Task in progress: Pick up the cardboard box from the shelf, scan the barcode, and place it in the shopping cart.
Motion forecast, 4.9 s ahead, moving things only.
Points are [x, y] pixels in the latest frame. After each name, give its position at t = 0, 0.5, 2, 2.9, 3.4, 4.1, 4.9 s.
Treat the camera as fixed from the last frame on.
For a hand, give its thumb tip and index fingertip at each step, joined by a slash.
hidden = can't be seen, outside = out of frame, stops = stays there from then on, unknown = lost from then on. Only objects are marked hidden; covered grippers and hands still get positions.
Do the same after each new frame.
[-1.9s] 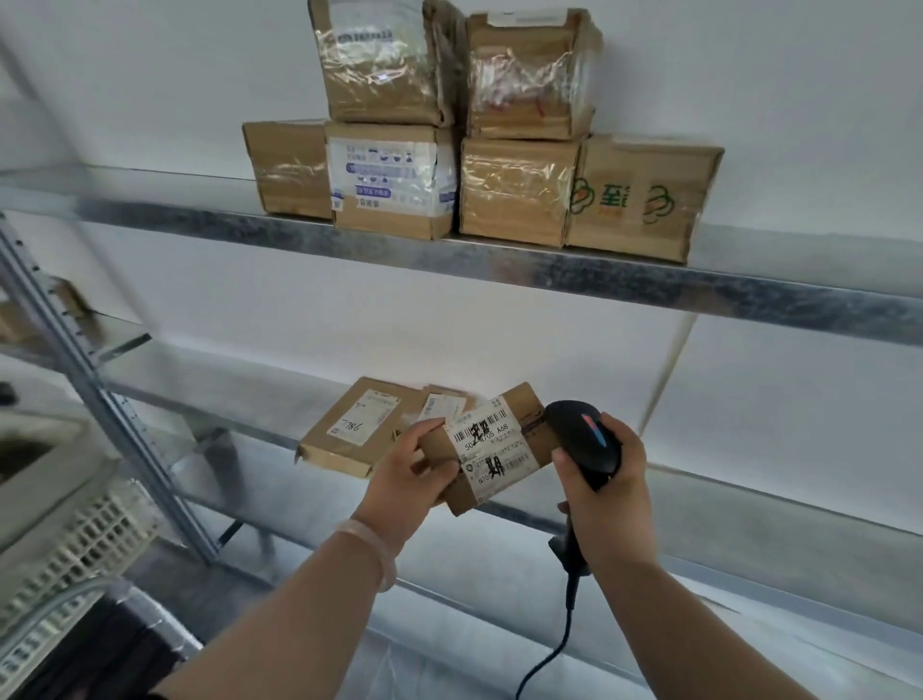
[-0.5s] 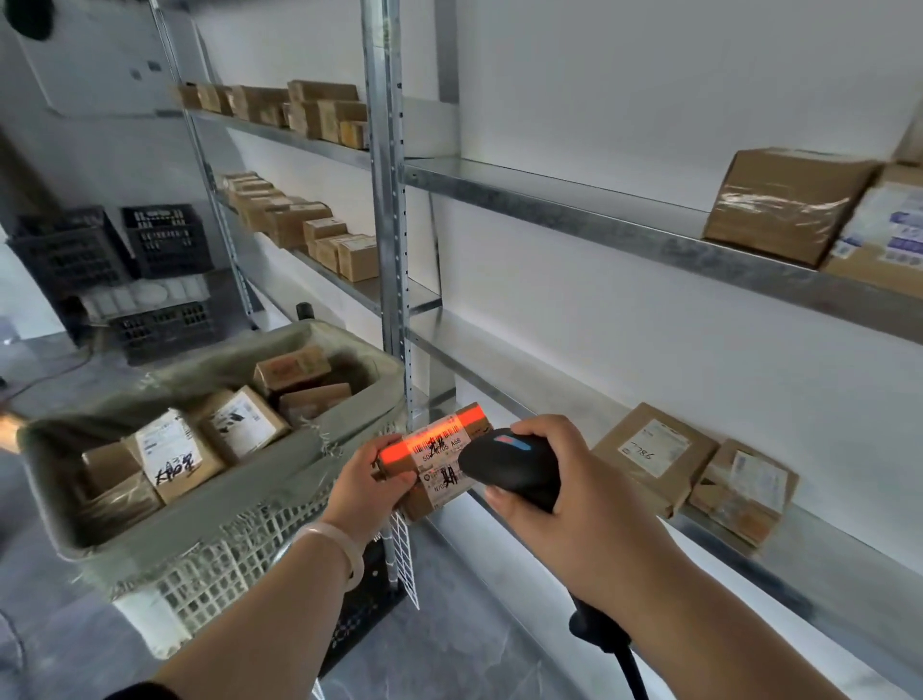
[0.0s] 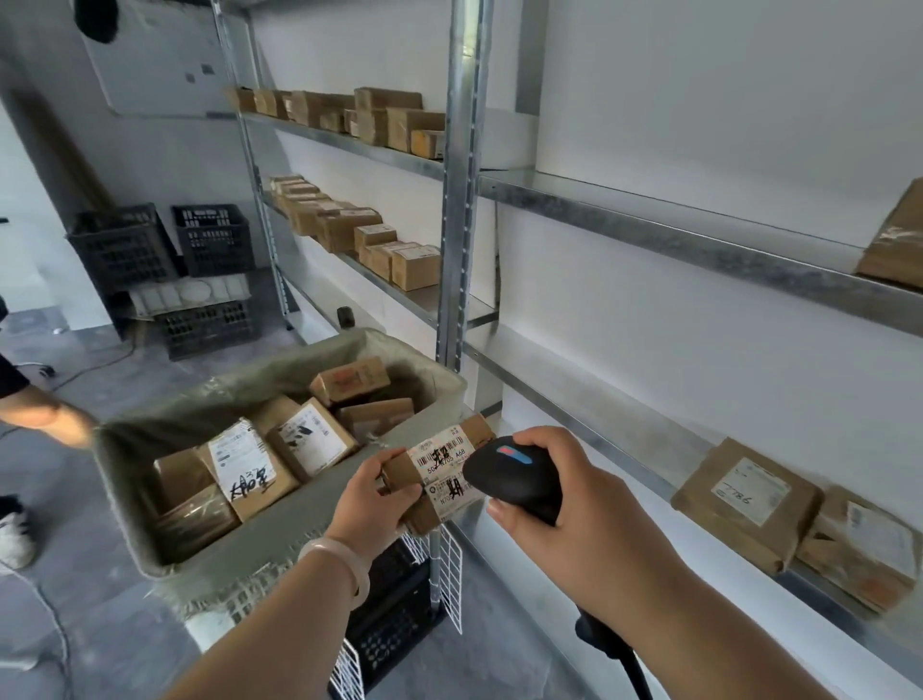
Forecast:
black barcode scanner: [516, 481] [360, 421] [496, 355] outside hidden hidden hidden
small cardboard box with black-marked label: [440, 472] [331, 437] [269, 383] stops
left hand: [415, 487]/[409, 453] [292, 441]/[282, 435] [464, 361]/[453, 317] outside outside outside outside
right hand: [491, 512]/[512, 446] [341, 445]/[356, 395] [477, 366]/[504, 334] outside unknown

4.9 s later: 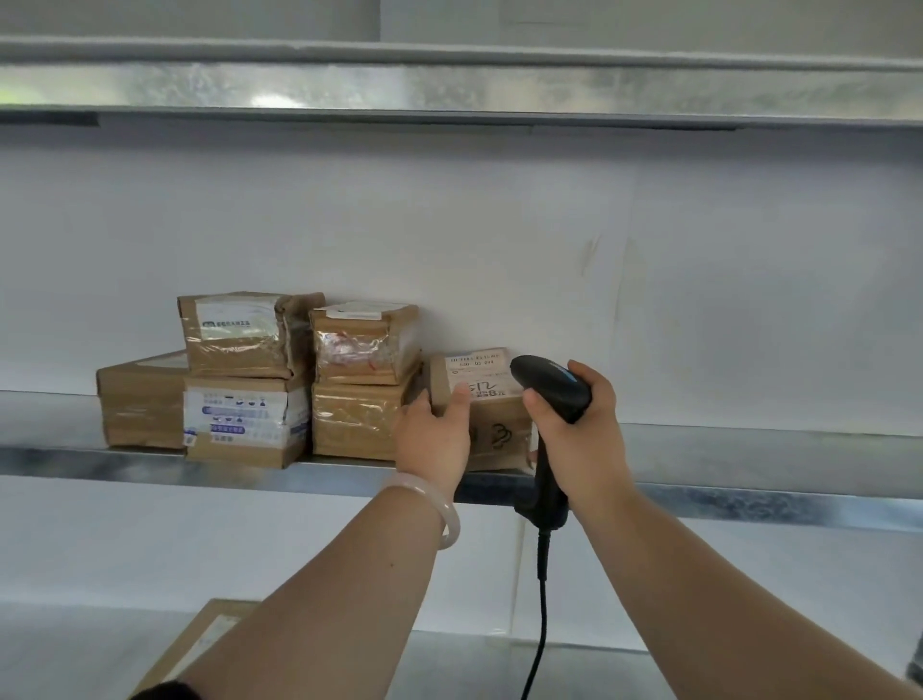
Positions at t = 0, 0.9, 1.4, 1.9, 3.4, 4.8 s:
black barcode scanner: [551, 397] [476, 681] outside outside outside outside
cardboard box with green print: [480, 407] [398, 549] outside outside outside outside
left hand: [459, 377]/[437, 381] [346, 603]/[337, 548] outside/[296, 693] outside outside outside
right hand: [528, 390]/[569, 361] [433, 692]/[494, 631] outside outside outside outside

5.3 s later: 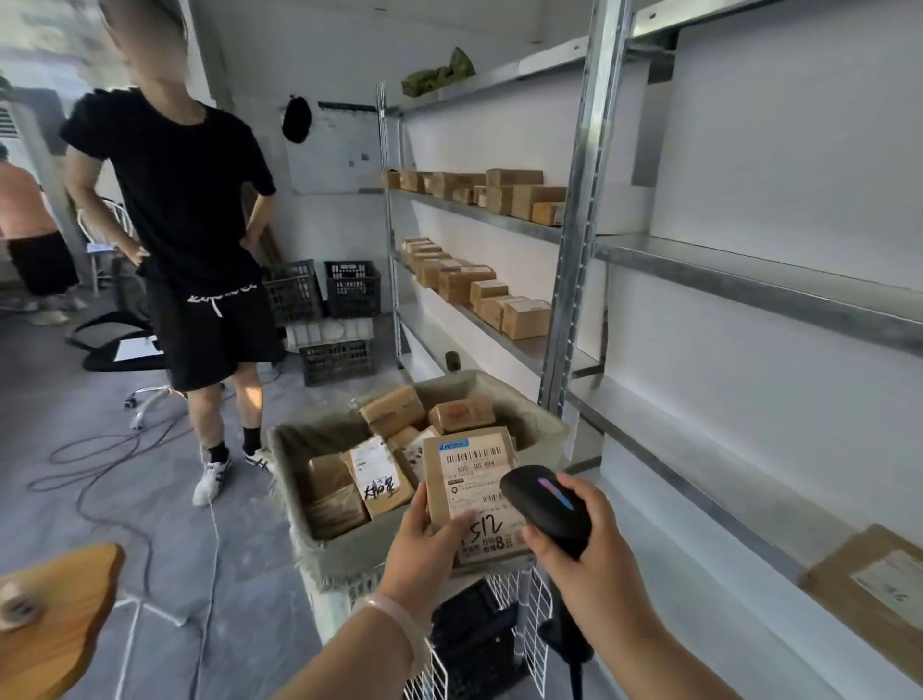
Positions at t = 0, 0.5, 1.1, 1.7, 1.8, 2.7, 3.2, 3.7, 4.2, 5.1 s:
black barcode scanner: [548, 512] [540, 428] [519, 380] [486, 374] [491, 374] [814, 455] outside outside outside outside
cardboard box with green print: [475, 494] [480, 437] [471, 409] [470, 416] stops
left hand: [473, 514]/[447, 478] [487, 444]/[460, 421] [483, 402]/[452, 388] [457, 389]/[424, 380] [461, 386]/[431, 375] [764, 445]/[739, 399] outside outside outside outside
right hand: [518, 535]/[552, 484] [519, 442]/[542, 406] [505, 390]/[518, 367] [474, 380]/[489, 360] [478, 380]/[494, 361] [784, 461]/[831, 435] outside outside outside outside

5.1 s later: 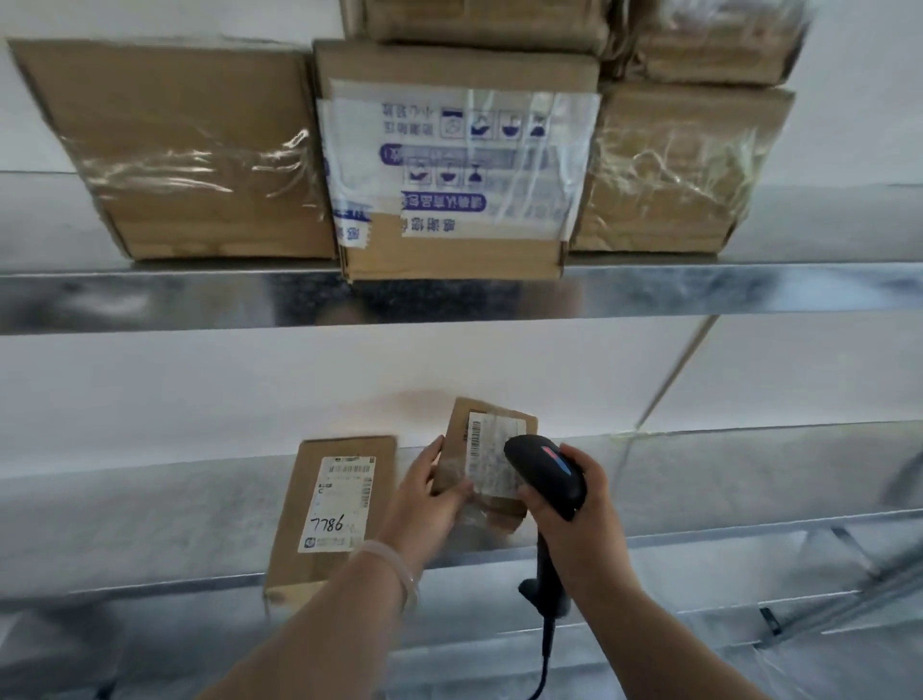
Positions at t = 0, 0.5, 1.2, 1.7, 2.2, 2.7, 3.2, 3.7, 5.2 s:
black barcode scanner: [547, 478] [634, 530] outside hidden hidden hidden hidden hidden hidden
small taped cardboard box with white label: [486, 460] [536, 584] outside hidden hidden hidden hidden hidden hidden
left hand: [471, 480]/[459, 437] [497, 605]/[465, 573] outside unknown
right hand: [522, 490]/[555, 452] [612, 543]/[640, 491] outside unknown

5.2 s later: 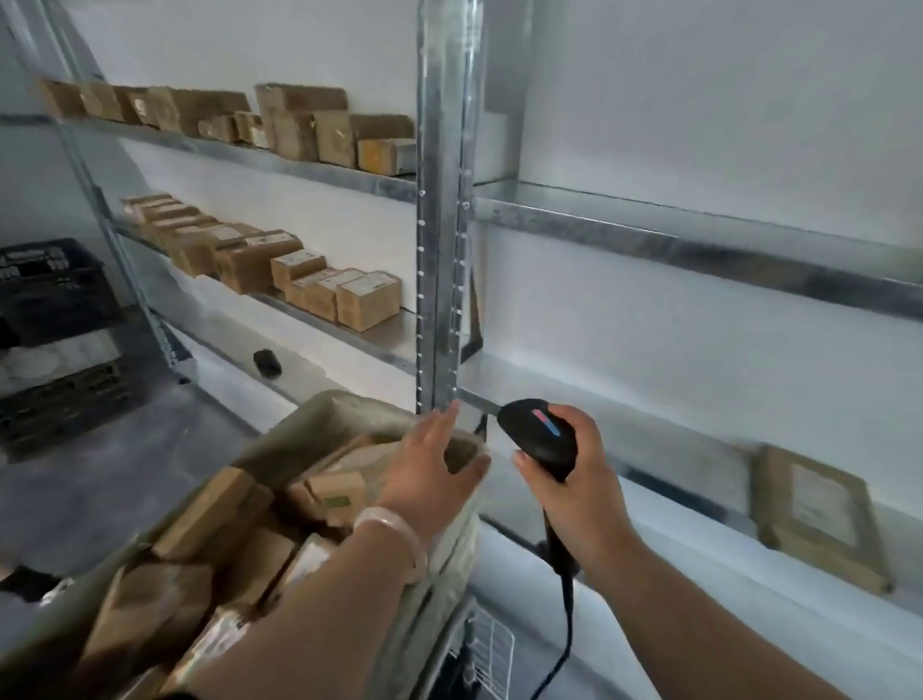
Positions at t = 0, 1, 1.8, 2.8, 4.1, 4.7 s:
black barcode scanner: [541, 440] outside outside outside outside outside
tape-wrapped cardboard box with red marks: hidden outside outside outside outside [827, 664]
left hand: [487, 452]/[452, 397] outside outside outside outside outside/[814, 639]
right hand: [513, 459]/[544, 413] outside outside outside outside outside

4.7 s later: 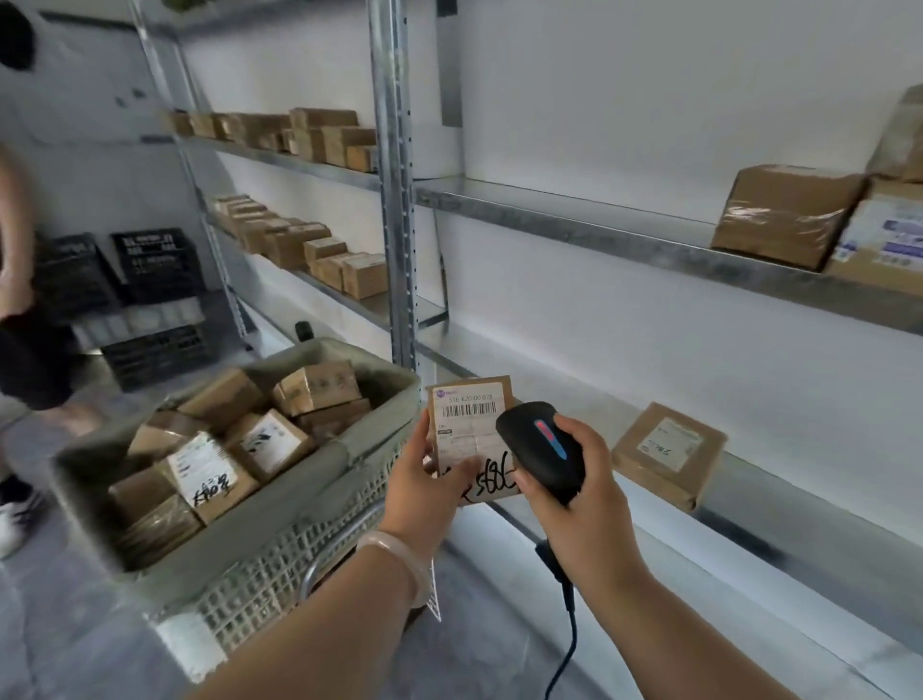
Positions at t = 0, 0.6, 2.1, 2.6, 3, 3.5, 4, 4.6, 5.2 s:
black barcode scanner: [544, 453] [477, 453] [271, 366] [268, 351] [374, 341] [625, 383] [822, 471] [732, 457] [717, 453]
tape-wrapped cardboard box with red marks: [475, 439] [395, 448] [249, 397] [228, 389] [237, 395] [237, 395] hidden hidden hidden
left hand: [474, 462]/[448, 408] [408, 464]/[356, 429] [250, 393]/[227, 382] [244, 384]/[206, 375] [356, 356]/[334, 330] [585, 391]/[565, 340] [744, 464]/[718, 407] [663, 449]/[656, 420] [653, 457]/[640, 421]
right hand: [514, 479]/[549, 421] [461, 484]/[472, 430] [255, 380]/[271, 349] [255, 364]/[270, 331] [358, 356]/[376, 322] [601, 393]/[634, 359] [794, 480]/[839, 450] [710, 461]/[744, 442] [697, 452]/[727, 440]

